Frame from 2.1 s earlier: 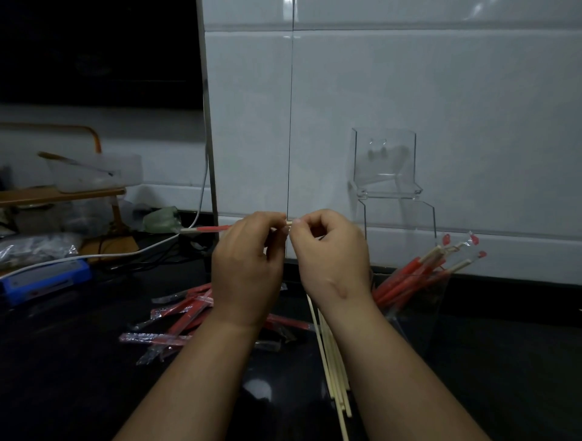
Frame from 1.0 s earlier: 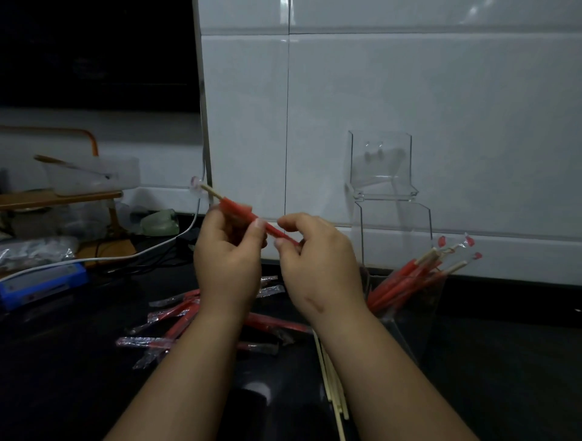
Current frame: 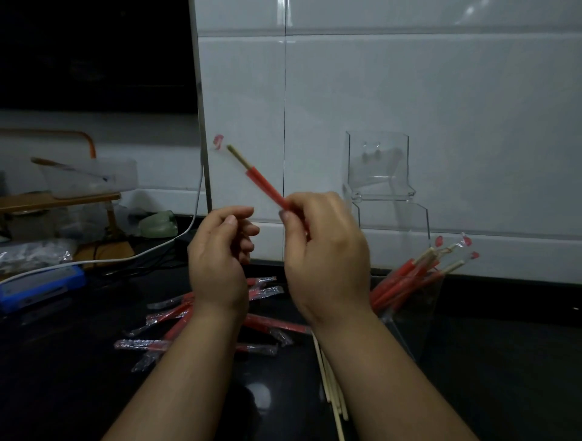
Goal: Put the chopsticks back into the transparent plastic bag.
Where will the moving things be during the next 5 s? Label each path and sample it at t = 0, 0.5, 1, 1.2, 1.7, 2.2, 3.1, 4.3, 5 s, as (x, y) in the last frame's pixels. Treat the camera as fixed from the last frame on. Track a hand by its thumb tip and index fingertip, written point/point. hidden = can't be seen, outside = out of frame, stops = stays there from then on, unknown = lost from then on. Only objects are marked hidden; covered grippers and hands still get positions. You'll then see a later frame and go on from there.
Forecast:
chopstick in red plastic sleeve: (273, 193) (344, 161) (387, 158) (380, 172) hidden hidden hidden hidden hidden
red and clear plastic sleeve: (280, 325) (280, 325) (280, 325) (280, 325) (280, 325) (298, 327) (258, 244) (260, 236) (260, 236)
left hand: (230, 219)/(252, 211) (225, 225)/(250, 216) (224, 227)/(248, 220) (223, 228)/(248, 221) (242, 234)/(257, 227) (298, 335)/(306, 320) (260, 242)/(263, 239) (260, 238)/(262, 237) (261, 237)/(263, 236)
right hand: (291, 207)/(288, 203) (348, 182)/(361, 151) (382, 182)/(405, 134) (375, 188)/(403, 144) (371, 191)/(373, 179) (346, 192)/(341, 187) (311, 224)/(301, 225) (303, 317)/(305, 306) (293, 318)/(303, 291)

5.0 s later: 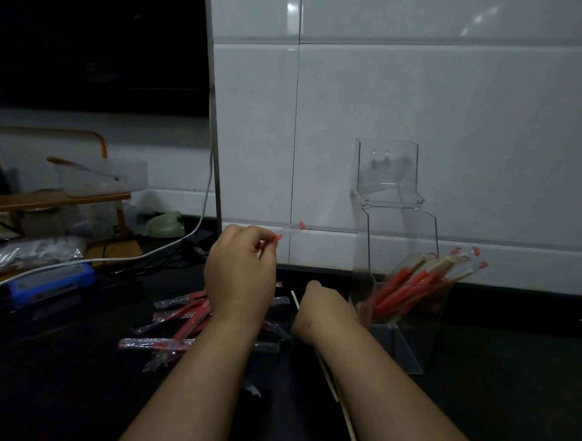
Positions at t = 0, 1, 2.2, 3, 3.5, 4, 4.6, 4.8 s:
red and clear plastic sleeve: (271, 240) (263, 229) (261, 237) (272, 241) (267, 235) stops
wooden chopstick: (314, 346) (312, 245) (390, 216) (352, 219) (308, 228) (287, 229) (284, 232) (284, 233)
left hand: (270, 240)/(272, 239) (262, 227)/(266, 227) (260, 231)/(264, 238) (280, 239)/(278, 233) (270, 236)/(268, 230) (268, 236)/(267, 233) (273, 237)/(273, 234) (274, 236)/(274, 234)
right hand: (299, 322)/(310, 295) (313, 243)/(300, 231) (338, 204)/(322, 217) (317, 207)/(312, 222) (350, 202)/(331, 217) (348, 208)/(334, 217) (320, 217)/(320, 221) (316, 219)/(320, 222)

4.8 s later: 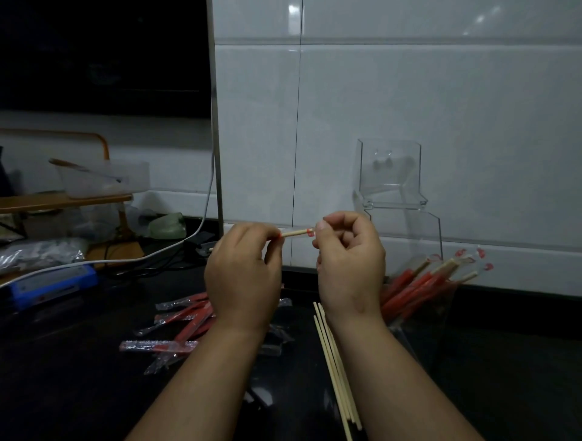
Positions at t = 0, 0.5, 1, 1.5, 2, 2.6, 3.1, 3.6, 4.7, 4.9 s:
red and clear plastic sleeve: (272, 237) (269, 238) (268, 239) (282, 233) (288, 232) (324, 217) (442, 181) hidden (391, 284) (391, 284)
wooden chopstick: (286, 235) (282, 236) (281, 236) (286, 232) (291, 231) (329, 215) (444, 178) hidden (391, 284) (391, 284)
left hand: (276, 238)/(275, 235) (278, 237)/(276, 236) (278, 237)/(276, 236) (279, 236)/(276, 235) (278, 238)/(272, 226) (284, 247)/(282, 227) (270, 251)/(275, 238) (257, 260)/(271, 248) (278, 290)/(283, 285) (275, 277)/(281, 269)
right hand: (318, 220)/(322, 223) (309, 224)/(319, 226) (307, 222)/(304, 236) (321, 212)/(312, 224) (339, 211)/(331, 222) (337, 201)/(333, 204) (432, 173)/(429, 157) (406, 192)/(429, 174) (312, 332)/(315, 316) (311, 330)/(314, 312)

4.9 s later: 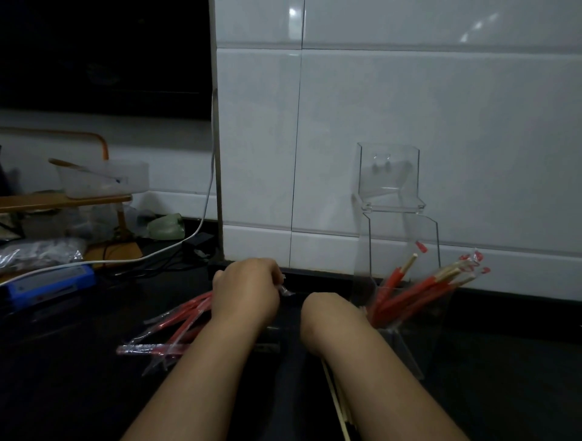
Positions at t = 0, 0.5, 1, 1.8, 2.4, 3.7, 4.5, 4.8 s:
red and clear plastic sleeve: (211, 297) (281, 259) (262, 221) (263, 226) (235, 218) (284, 251) (265, 241) (264, 240)
wooden chopstick: hidden (303, 311) (308, 239) (378, 243) (346, 260) (325, 259) (395, 259) (396, 257)
left hand: (274, 279)/(280, 271) (285, 254)/(291, 244) (252, 221)/(253, 212) (257, 227)/(259, 227) (235, 217)/(238, 209) (286, 253)/(291, 229) (264, 235)/(264, 230) (265, 236)/(267, 232)
right hand: (310, 332)/(313, 314) (304, 326)/(306, 310) (313, 250)/(298, 243) (324, 228)/(310, 233) (327, 215)/(313, 214) (306, 241)/(312, 245) (382, 211)/(335, 233) (379, 213)/(333, 237)

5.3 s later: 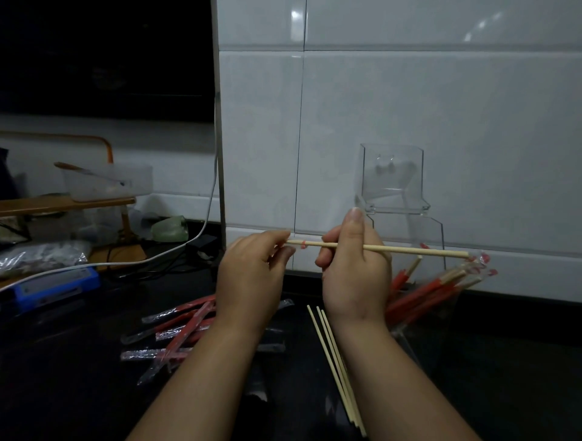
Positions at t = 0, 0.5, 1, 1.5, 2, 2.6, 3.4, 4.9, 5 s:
red and clear plastic sleeve: (277, 243) (269, 244) (249, 243) (250, 247) (252, 248) (250, 247) (294, 230) (435, 174) (421, 181)
wooden chopstick: (377, 248) (337, 246) (294, 236) (284, 239) (272, 245) (254, 246) (297, 228) (437, 171) (423, 178)
left hand: (288, 247)/(285, 234) (291, 243)/(288, 236) (280, 240)/(278, 234) (287, 240)/(283, 233) (290, 239)/(287, 234) (288, 239)/(289, 236) (283, 243)/(284, 234) (254, 251)/(268, 235) (251, 254)/(266, 239)
right hand: (356, 210)/(326, 239) (340, 200)/(327, 235) (331, 218)/(312, 225) (310, 228)/(309, 233) (302, 236)/(308, 241) (294, 234)/(297, 243) (312, 217)/(316, 220) (431, 182)/(432, 167) (417, 188)/(434, 162)

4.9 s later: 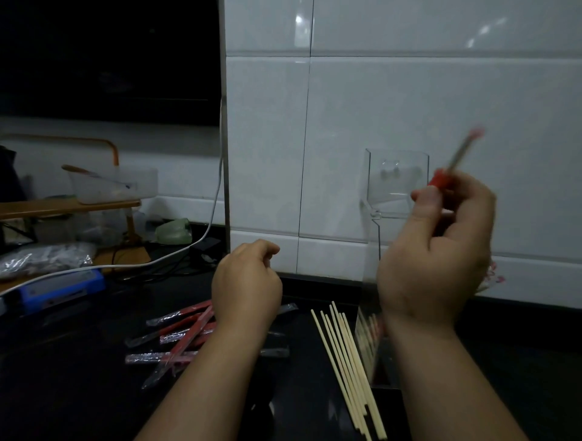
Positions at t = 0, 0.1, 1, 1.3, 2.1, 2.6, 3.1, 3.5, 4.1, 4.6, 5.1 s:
red and clear plastic sleeve: (441, 180) (427, 187) (399, 263) (390, 288) (390, 288) (390, 288) (390, 288) (390, 288) (390, 288) hidden hidden
wooden chopstick: (444, 176) (429, 183) (400, 262) (390, 288) (390, 288) (390, 288) (390, 288) (390, 288) (390, 288) hidden hidden
red and clear plastic sleeve: (188, 356) (188, 356) (183, 358) (186, 353) (284, 277) (277, 294) (249, 270) (255, 266) (294, 255) (273, 244) (264, 243)
wooden chopstick: hidden hidden hidden hidden hidden (312, 313) (302, 307) (331, 275) (336, 279) (375, 265) (398, 262)
left hand: (259, 255)/(273, 239) (256, 258)/(271, 243) (279, 357)/(278, 345) (287, 307)/(278, 293) (290, 278)/(281, 276) (288, 247)/(286, 247) (225, 222)/(228, 221) (184, 248)/(192, 247) (277, 270)/(304, 242) (273, 242)/(277, 241) (262, 240)/(269, 241)
right hand: (438, 188)/(440, 173) (424, 194)/(442, 168) (331, 235)/(315, 236) (287, 265)/(275, 258) (320, 326)/(318, 315) (304, 281)/(301, 275) (317, 282)/(302, 276) (294, 261)/(300, 278) (315, 258)/(322, 261) (352, 226)/(326, 223) (376, 221)/(333, 242)

